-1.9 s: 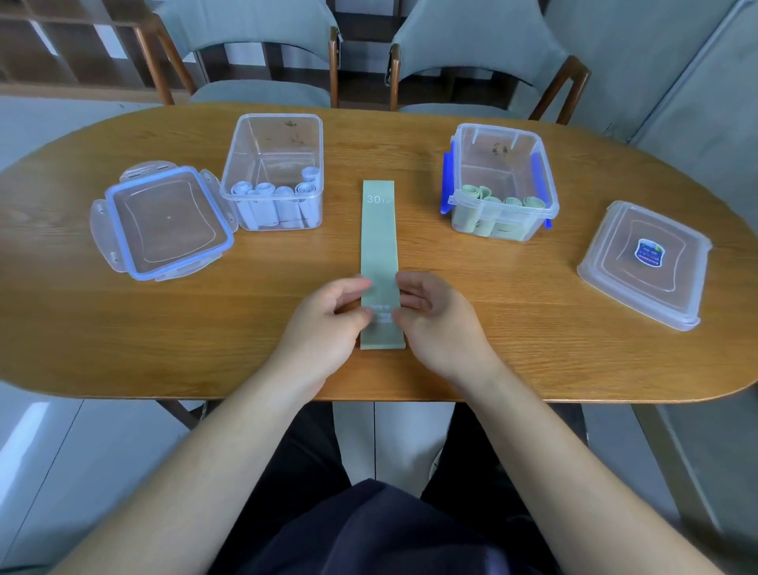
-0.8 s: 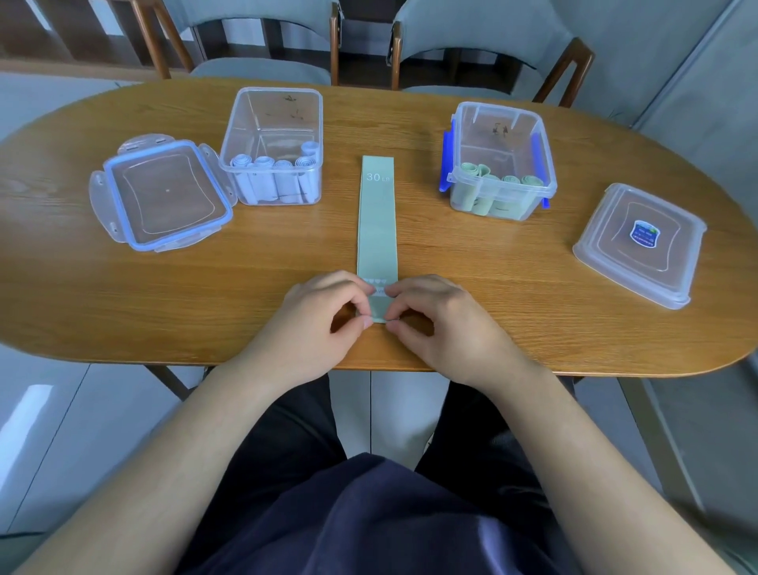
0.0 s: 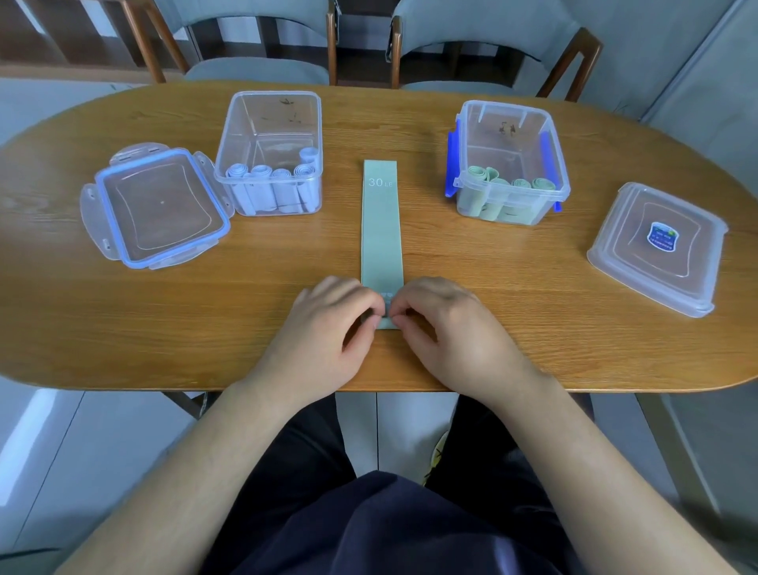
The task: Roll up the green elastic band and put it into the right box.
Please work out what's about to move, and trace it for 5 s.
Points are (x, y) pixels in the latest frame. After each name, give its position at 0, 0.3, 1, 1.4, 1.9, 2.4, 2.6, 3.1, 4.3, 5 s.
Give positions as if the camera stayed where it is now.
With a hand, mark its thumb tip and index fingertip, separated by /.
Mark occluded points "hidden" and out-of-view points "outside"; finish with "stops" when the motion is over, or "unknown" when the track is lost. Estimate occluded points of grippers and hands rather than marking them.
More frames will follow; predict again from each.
green elastic band: (381, 243) (380, 245) (381, 249) (382, 249) (382, 246) (382, 242) (382, 242) (382, 239) (380, 233) (379, 227)
left hand: (375, 318)/(379, 320) (377, 327)/(379, 315) (372, 321)/(378, 312) (381, 330)/(373, 330) (379, 322)/(370, 323) (377, 326)/(369, 330) (376, 316)/(371, 322) (374, 323)/(377, 315) (373, 301)/(375, 296) (368, 288)/(376, 273)
right hand: (401, 317)/(395, 318) (398, 327)/(398, 319) (401, 315)/(393, 310) (400, 335)/(401, 333) (398, 325)/(395, 324) (397, 321)/(396, 321) (398, 314)/(397, 321) (401, 310)/(392, 310) (406, 297)/(395, 294) (409, 289)/(393, 279)

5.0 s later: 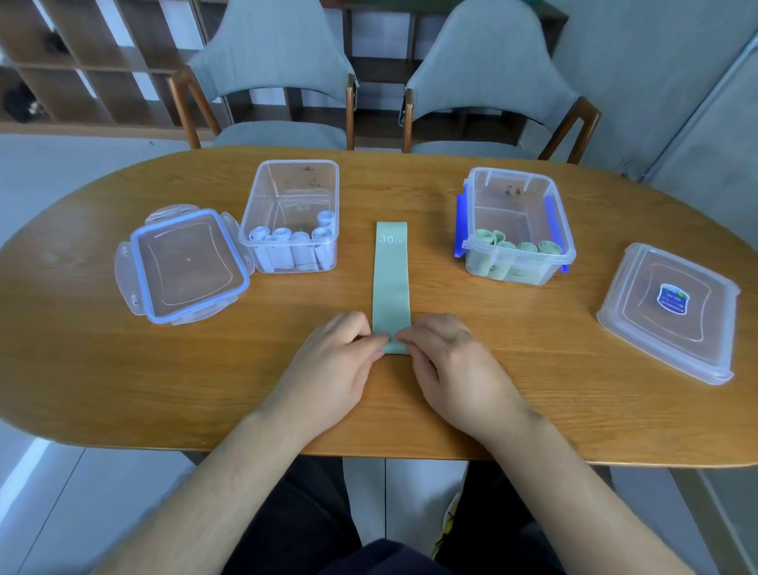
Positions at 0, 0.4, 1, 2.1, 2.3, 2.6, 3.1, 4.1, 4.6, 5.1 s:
green elastic band: (391, 288) (391, 285) (400, 311) (401, 295) (402, 298) (402, 329) (405, 320) (407, 296) (396, 372) (394, 356)
left hand: (379, 348)/(387, 332) (381, 346)/(384, 332) (382, 358)/(390, 353) (390, 340)/(397, 321) (390, 344)/(396, 329) (391, 376)/(398, 365) (398, 355)/(402, 349) (401, 306)/(403, 293) (395, 395)/(387, 378) (392, 367)/(387, 353)
right hand: (419, 349)/(404, 339) (410, 345)/(403, 335) (417, 370)/(411, 357) (412, 342)/(410, 320) (413, 350)/(411, 334) (418, 381)/(418, 365) (417, 362)/(413, 349) (417, 322)/(413, 299) (417, 392)/(410, 372) (406, 370)/(402, 343)

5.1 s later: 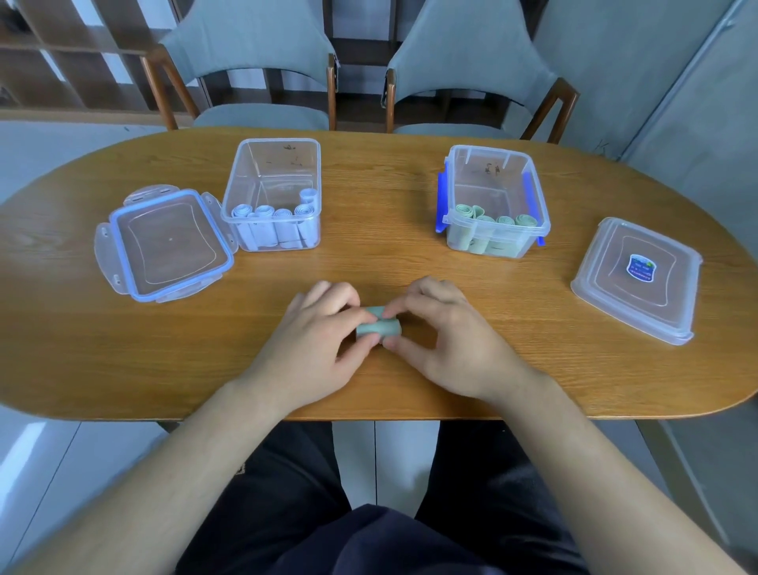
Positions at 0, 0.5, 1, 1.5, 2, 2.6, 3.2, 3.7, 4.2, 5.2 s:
green elastic band: (378, 325) (380, 308) (393, 307) (393, 299) (389, 296) (423, 271) (448, 264) (450, 252) (481, 169) (464, 205)
left hand: (376, 334)/(371, 322) (377, 322)/(376, 301) (405, 318)/(398, 297) (402, 308)/(396, 298) (399, 289)/(394, 305) (423, 263)/(425, 283) (454, 260)/(453, 268) (440, 263)/(454, 238) (474, 226)/(453, 182) (476, 232)/(466, 218)
right hand: (389, 338)/(385, 312) (392, 314)/(386, 298) (409, 310)/(394, 297) (410, 299)/(401, 295) (414, 284)/(400, 306) (434, 270)/(424, 275) (458, 267)/(449, 268) (471, 255)/(471, 238) (492, 155)/(488, 157) (472, 194)/(463, 200)

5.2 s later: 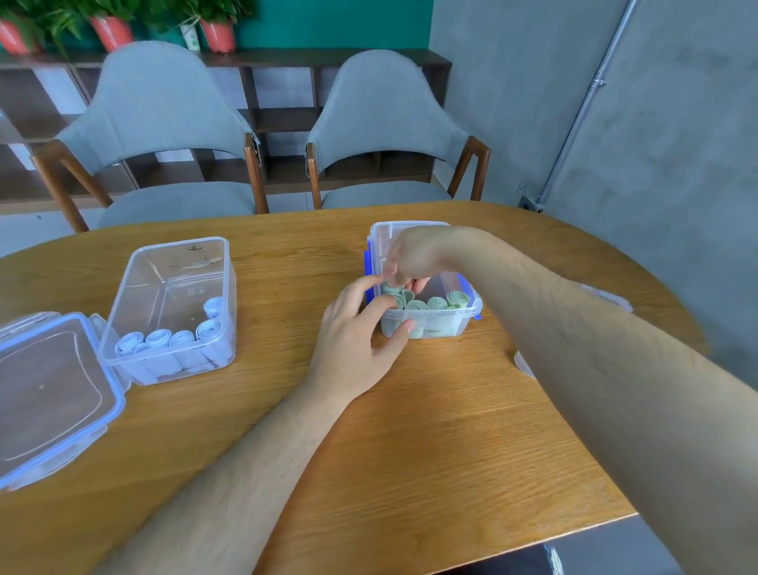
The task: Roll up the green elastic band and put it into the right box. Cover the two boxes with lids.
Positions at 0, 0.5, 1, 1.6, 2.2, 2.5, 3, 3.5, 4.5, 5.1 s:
clear lid with blue label: (598, 301) (598, 301) (598, 301) (598, 301) (598, 301) (598, 301) (598, 301) (598, 301) (598, 301) (611, 324)
left hand: (406, 323)/(394, 306) (407, 321)/(391, 286) (400, 308)/(386, 281) (393, 309)/(385, 287) (394, 311)/(393, 301) (394, 311)/(394, 303) (394, 309)/(393, 302) (394, 310)/(391, 297) (520, 287)/(532, 267) (559, 320)/(551, 304)
right hand: (397, 277)/(391, 282) (390, 280)/(394, 280) (385, 273)/(394, 279) (387, 288)/(394, 285) (387, 280)/(396, 284) (388, 279)/(396, 285) (395, 273)/(397, 283) (392, 278)/(396, 283) (537, 272)/(529, 279) (652, 357)/(659, 330)

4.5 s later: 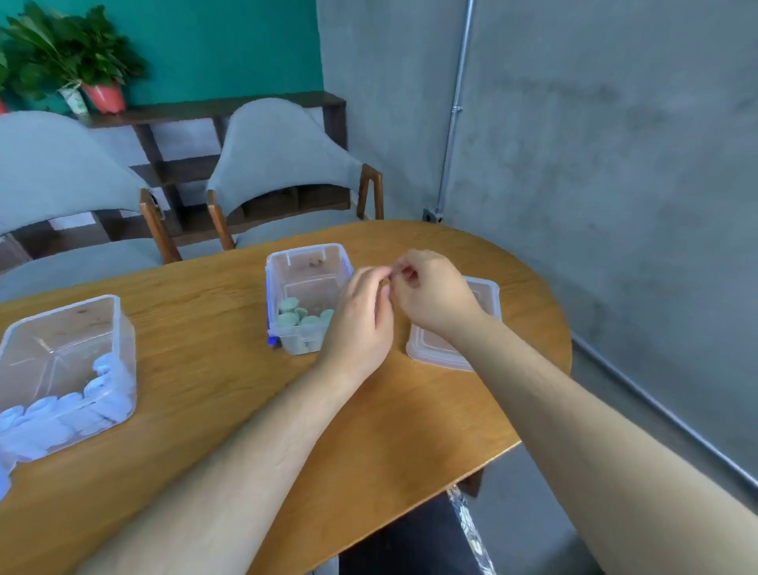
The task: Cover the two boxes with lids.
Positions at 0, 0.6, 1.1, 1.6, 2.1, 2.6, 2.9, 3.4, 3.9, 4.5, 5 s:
clear lid with blue label: (454, 330) (472, 304) (319, 271) (314, 280) (317, 284) stops
clear lid with blue rim and flaps: (4, 474) (4, 474) (4, 474) (4, 474) (4, 474) (4, 474) (4, 474) (4, 474) outside hidden outside
left hand: (384, 287)/(392, 269) (433, 309)/(428, 297) (285, 282)/(272, 277) (279, 291)/(268, 283) (282, 296)/(268, 287) (281, 298)/(280, 301) (280, 295)/(280, 298) outside/(24, 386) outside outside outside
right hand: (399, 272)/(396, 279) (506, 323)/(512, 300) (360, 279)/(367, 258) (350, 290)/(361, 268) (350, 296)/(366, 279) (354, 301)/(357, 303) (358, 301)/(356, 307) (59, 387)/(56, 399) outside outside (86, 353)/(104, 358)

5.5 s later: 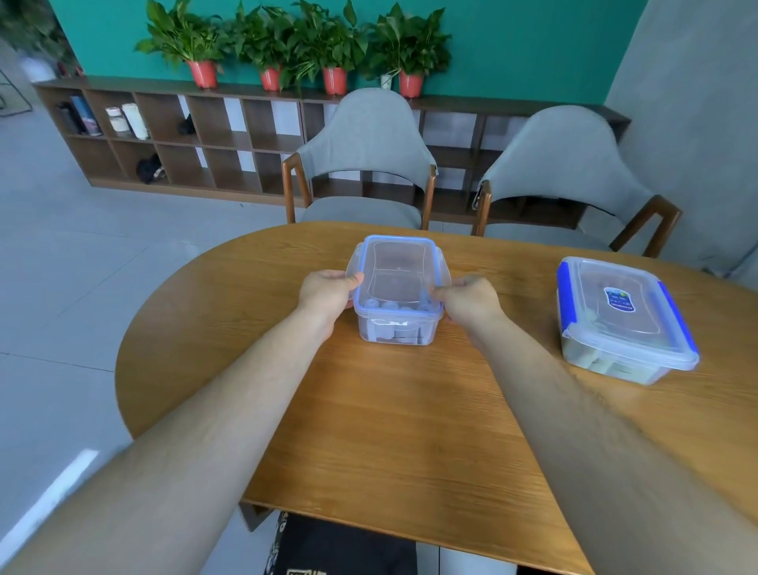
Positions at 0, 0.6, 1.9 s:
left hand: (364, 274)/(354, 276) (365, 276)/(361, 278) (402, 237)/(409, 239)
right hand: (428, 288)/(437, 296) (429, 288)/(449, 277) (392, 333)/(390, 292)

